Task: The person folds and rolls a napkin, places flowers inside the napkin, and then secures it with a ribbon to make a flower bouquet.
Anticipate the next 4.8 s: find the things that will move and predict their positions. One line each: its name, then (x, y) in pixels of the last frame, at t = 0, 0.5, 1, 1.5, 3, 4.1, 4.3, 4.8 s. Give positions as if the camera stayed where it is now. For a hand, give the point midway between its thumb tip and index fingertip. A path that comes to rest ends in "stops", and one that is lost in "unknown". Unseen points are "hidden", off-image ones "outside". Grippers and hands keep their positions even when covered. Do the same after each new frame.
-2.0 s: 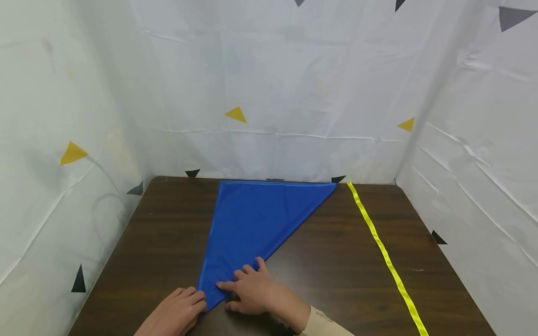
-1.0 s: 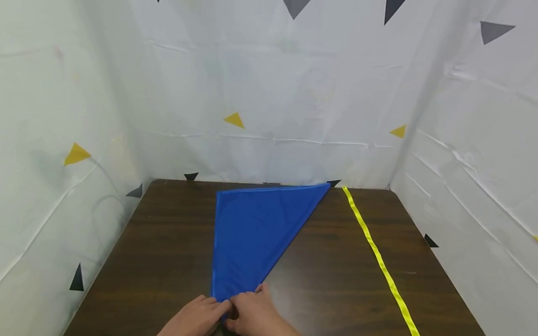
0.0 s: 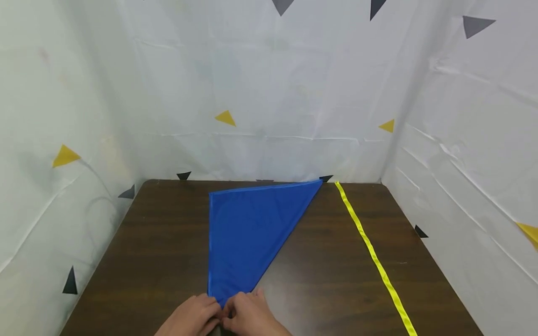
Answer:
left hand: (226, 314) (223, 315) (226, 311) (222, 305) (222, 309) (224, 306) stops

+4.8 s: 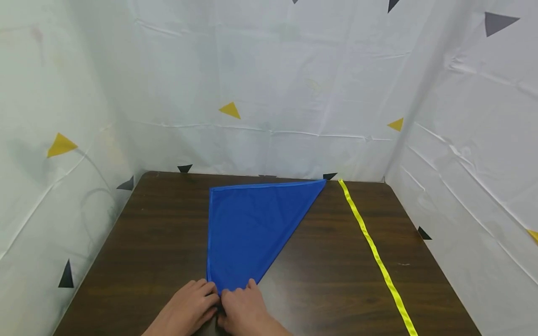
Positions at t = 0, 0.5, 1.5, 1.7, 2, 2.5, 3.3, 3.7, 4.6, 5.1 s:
left hand: (224, 301) (227, 300) (228, 293) (227, 296) (227, 295) (227, 292) (230, 290) (230, 288) (235, 284) (235, 284)
right hand: (229, 308) (233, 304) (234, 301) (235, 301) (234, 299) (235, 297) (237, 291) (238, 291) (244, 286) (243, 286)

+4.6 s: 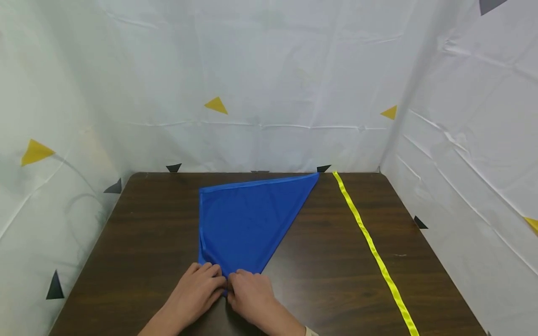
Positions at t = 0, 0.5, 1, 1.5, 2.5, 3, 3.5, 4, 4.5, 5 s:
left hand: (228, 285) (228, 285) (228, 286) (230, 285) (229, 286) (230, 286) (230, 280) (231, 278) stops

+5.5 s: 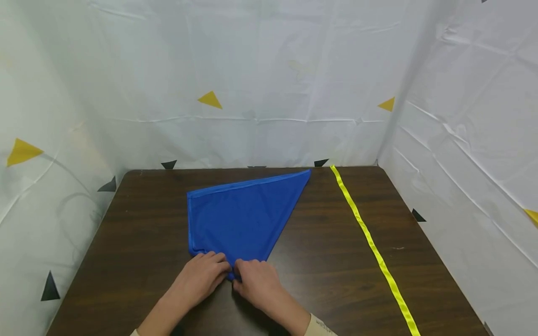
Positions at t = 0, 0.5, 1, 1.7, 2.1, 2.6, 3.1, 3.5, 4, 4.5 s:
left hand: (232, 270) (232, 268) (232, 265) (232, 263) (232, 262) (236, 261) (237, 260) (239, 257) (241, 256) (239, 252)
right hand: (241, 275) (241, 273) (242, 269) (245, 273) (244, 270) (246, 270) (249, 265) (251, 262) stops

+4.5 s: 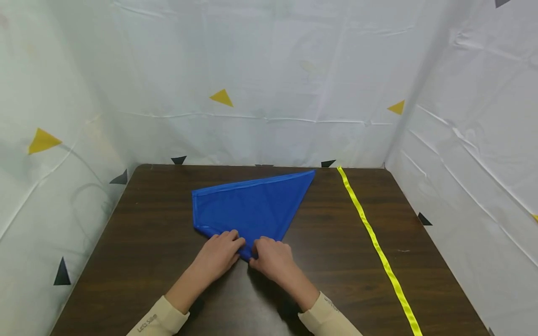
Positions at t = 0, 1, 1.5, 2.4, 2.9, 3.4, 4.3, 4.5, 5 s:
blue cloth napkin: (245, 208) (247, 207) (247, 206) (244, 219) (243, 220) (239, 223) stops

